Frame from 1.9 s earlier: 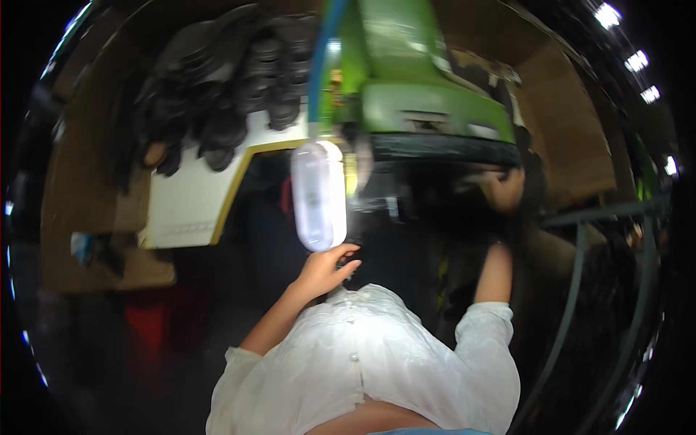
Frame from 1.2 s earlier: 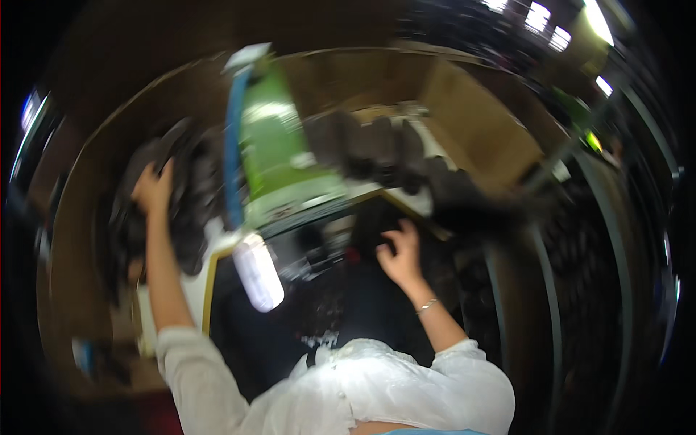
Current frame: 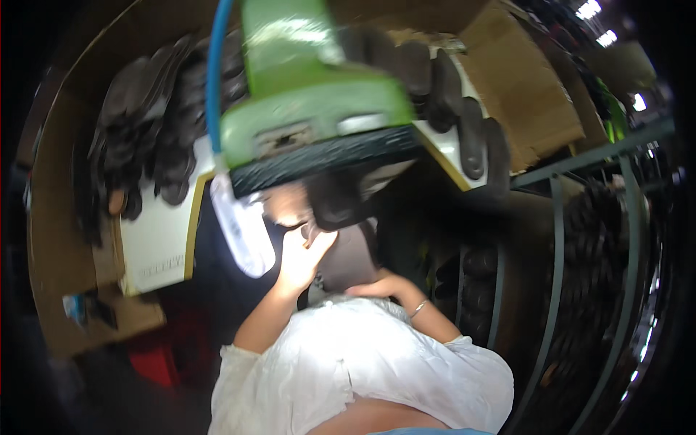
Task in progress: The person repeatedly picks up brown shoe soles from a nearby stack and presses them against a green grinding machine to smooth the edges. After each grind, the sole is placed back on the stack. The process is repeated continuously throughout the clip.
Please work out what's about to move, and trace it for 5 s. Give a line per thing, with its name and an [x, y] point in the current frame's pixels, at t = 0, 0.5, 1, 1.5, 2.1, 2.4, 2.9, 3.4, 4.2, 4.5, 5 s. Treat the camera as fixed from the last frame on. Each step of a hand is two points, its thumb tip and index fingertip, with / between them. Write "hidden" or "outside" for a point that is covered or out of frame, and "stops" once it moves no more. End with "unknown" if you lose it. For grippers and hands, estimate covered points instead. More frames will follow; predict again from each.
brown shoe sole: [348, 256] [321, 244] [312, 255] [337, 257] [309, 246] [290, 251] [362, 244] [481, 154] [467, 162] stops
brown shoe sole: hidden hidden hidden hidden hidden hidden hidden [140, 131] [312, 285] [334, 243] [338, 255]
left hand: [333, 237]/[335, 229] [281, 253]/[275, 230] [298, 289]/[301, 274] [324, 228]/[325, 218] [245, 256]/[249, 243] [234, 265]/[235, 254] [333, 272]/[329, 251] [157, 123]/[127, 124] [287, 290]/[287, 290] [331, 267]/[319, 244] [331, 238]/[331, 224]
right hand: [351, 291]/[346, 272] [429, 236]/[421, 197] [331, 233]/[328, 214] [384, 273]/[375, 259] [403, 192]/[382, 172] [333, 229]/[326, 202] [371, 186]/[373, 170] [495, 174]/[501, 170] [330, 282]/[318, 246] [342, 263]/[349, 245] [368, 292]/[366, 280]

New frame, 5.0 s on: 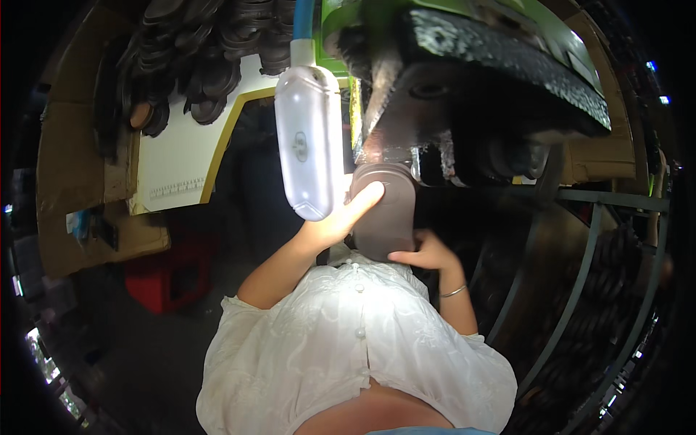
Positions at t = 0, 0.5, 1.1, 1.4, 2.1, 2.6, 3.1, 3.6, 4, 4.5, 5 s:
brown shoe sole: [384, 212] [385, 195] [373, 204] [399, 215] [366, 197] [387, 212] [574, 152] [559, 172] stops
brown shoe sole: hidden hidden hidden hidden hidden hidden [220, 71] [229, 62] [368, 207] [401, 209] [380, 193]
left hand: [383, 191]/[385, 176] [318, 190]/[323, 172] [347, 238]/[350, 222] [396, 180]/[395, 176] [274, 204]/[280, 189] [366, 255]/[372, 241] [244, 62]/[214, 51] [250, 98]/[213, 99] [354, 225]/[345, 181] [380, 191]/[381, 173] [296, 194]/[299, 176]
right hand: [395, 257]/[395, 244] [477, 175]/[483, 154] [382, 181]/[391, 139] [400, 209]/[395, 164] [419, 179]/[423, 153] [368, 188]/[388, 132] [572, 201]/[575, 195] [490, 178]/[498, 167] [396, 210]/[390, 188] [416, 250]/[416, 228] [461, 201]/[458, 171]

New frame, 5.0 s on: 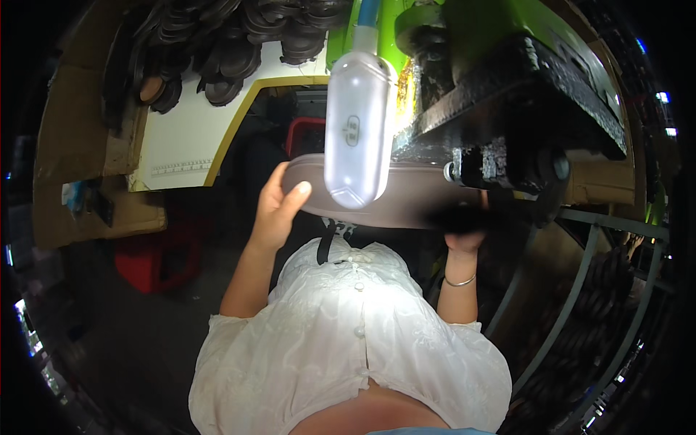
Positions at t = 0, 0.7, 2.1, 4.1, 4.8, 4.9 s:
brown shoe sole: [389, 194] [396, 207] [374, 205] [552, 177] stops
left hand: [306, 186]/[309, 169] [397, 180]/[395, 166] [337, 236]/[346, 223] [347, 187]/[327, 158] [401, 185]/[402, 171] [394, 190]/[397, 177]
right hand: [467, 209]/[466, 179] [403, 175]/[404, 158] [389, 178]/[383, 153] [378, 251]/[373, 235] [361, 253]/[362, 232] [386, 258]/[383, 244]

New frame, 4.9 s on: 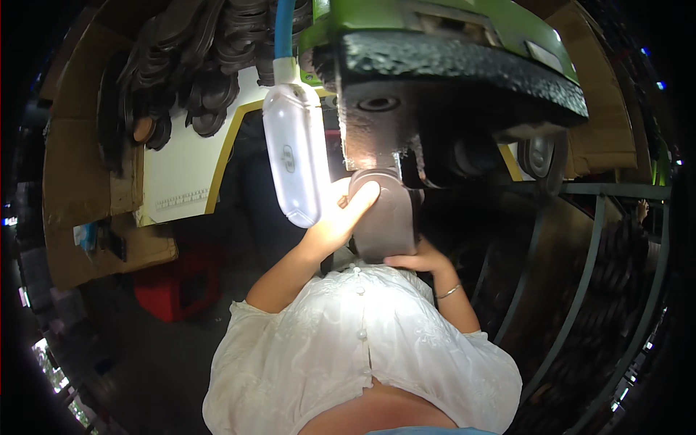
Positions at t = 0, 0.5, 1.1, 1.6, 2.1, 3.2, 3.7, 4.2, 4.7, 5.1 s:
brown shoe sole: [383, 215] [408, 201] [357, 204] [387, 216] [383, 199] [566, 111] [555, 142] [548, 151] stops
brown shoe sole: hidden hidden hidden hidden hidden hidden [194, 23] [348, 197] [389, 210] [427, 204]
left hand: [379, 194]/[381, 181] [339, 199]/[332, 171] [328, 235]/[333, 216] [379, 193]/[375, 165] [311, 194]/[305, 170] [316, 189]/[311, 172] [202, 51]/[188, 41] [301, 194]/[288, 165] [390, 184]/[385, 170] [359, 200]/[364, 191]
right hand: [390, 261]/[386, 247] [489, 206]/[484, 175] [380, 187]/[392, 142] [413, 247]/[405, 229] [484, 170]/[464, 150] [562, 173]/[574, 163] [542, 165]/[554, 155] [391, 205]/[397, 177] [366, 256]/[364, 235] [488, 206]/[485, 179]

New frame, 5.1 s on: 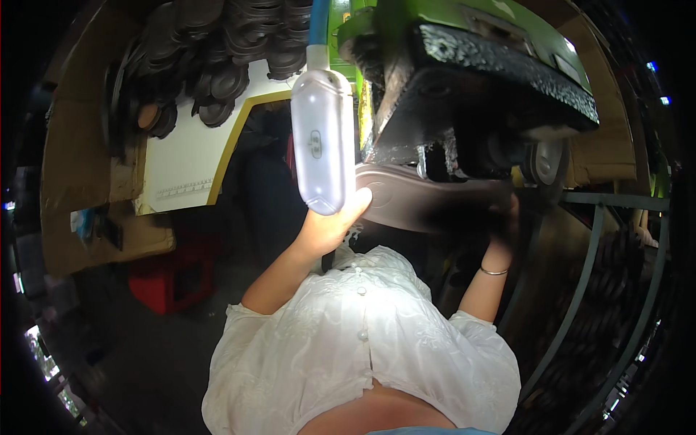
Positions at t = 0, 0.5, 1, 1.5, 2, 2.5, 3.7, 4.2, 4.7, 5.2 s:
brown shoe sole: [430, 204] [349, 196] [390, 208] [408, 204] [372, 198] [371, 209] [551, 153] stops
brown shoe sole: hidden hidden [204, 5] [204, 5] [204, 5] [204, 5] [184, 8] [326, 217] [396, 208] [431, 199]
left hand: [363, 197]/[368, 189] [261, 188]/[270, 178] [389, 223]/[387, 210] [359, 183]/[362, 177] [288, 200]/[302, 196] [340, 244]/[348, 236] [216, 27]/[197, 17] [299, 225]/[290, 164] [405, 179]/[401, 181] [371, 195]/[374, 179]
right hand: [489, 208]/[487, 182] [408, 197]/[407, 168] [383, 181]/[397, 140] [458, 224]/[452, 210] [452, 176]/[432, 150] [383, 184]/[373, 159] [562, 197]/[572, 192] [381, 236]/[387, 186] [362, 247]/[360, 231] [494, 208]/[497, 187]

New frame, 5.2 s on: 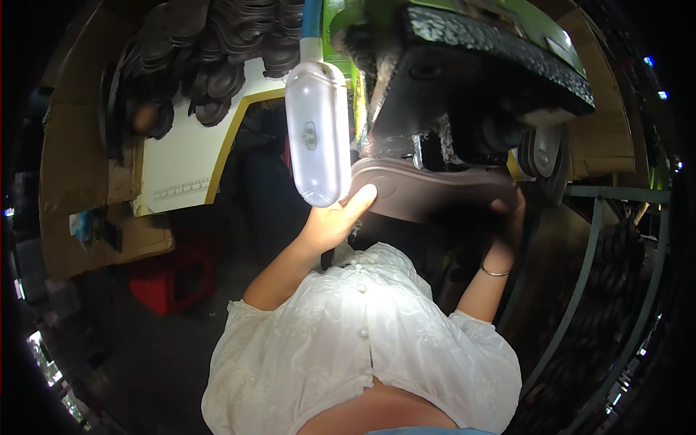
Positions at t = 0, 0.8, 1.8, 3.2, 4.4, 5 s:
brown shoe sole: [430, 194] [367, 203] [392, 192] [553, 163] hidden hidden
brown shoe sole: hidden hidden hidden [216, 82] [391, 203] [411, 196]
left hand: [369, 190]/[372, 175] [323, 235]/[332, 224] [307, 198]/[313, 181] [247, 83]/[229, 73] [405, 183]/[400, 166] [337, 187]/[344, 173]
right hand: [493, 202]/[496, 181] [384, 182]/[388, 147] [462, 173]/[459, 151] [568, 211]/[565, 205] [349, 245]/[346, 232] [487, 205]/[484, 169]

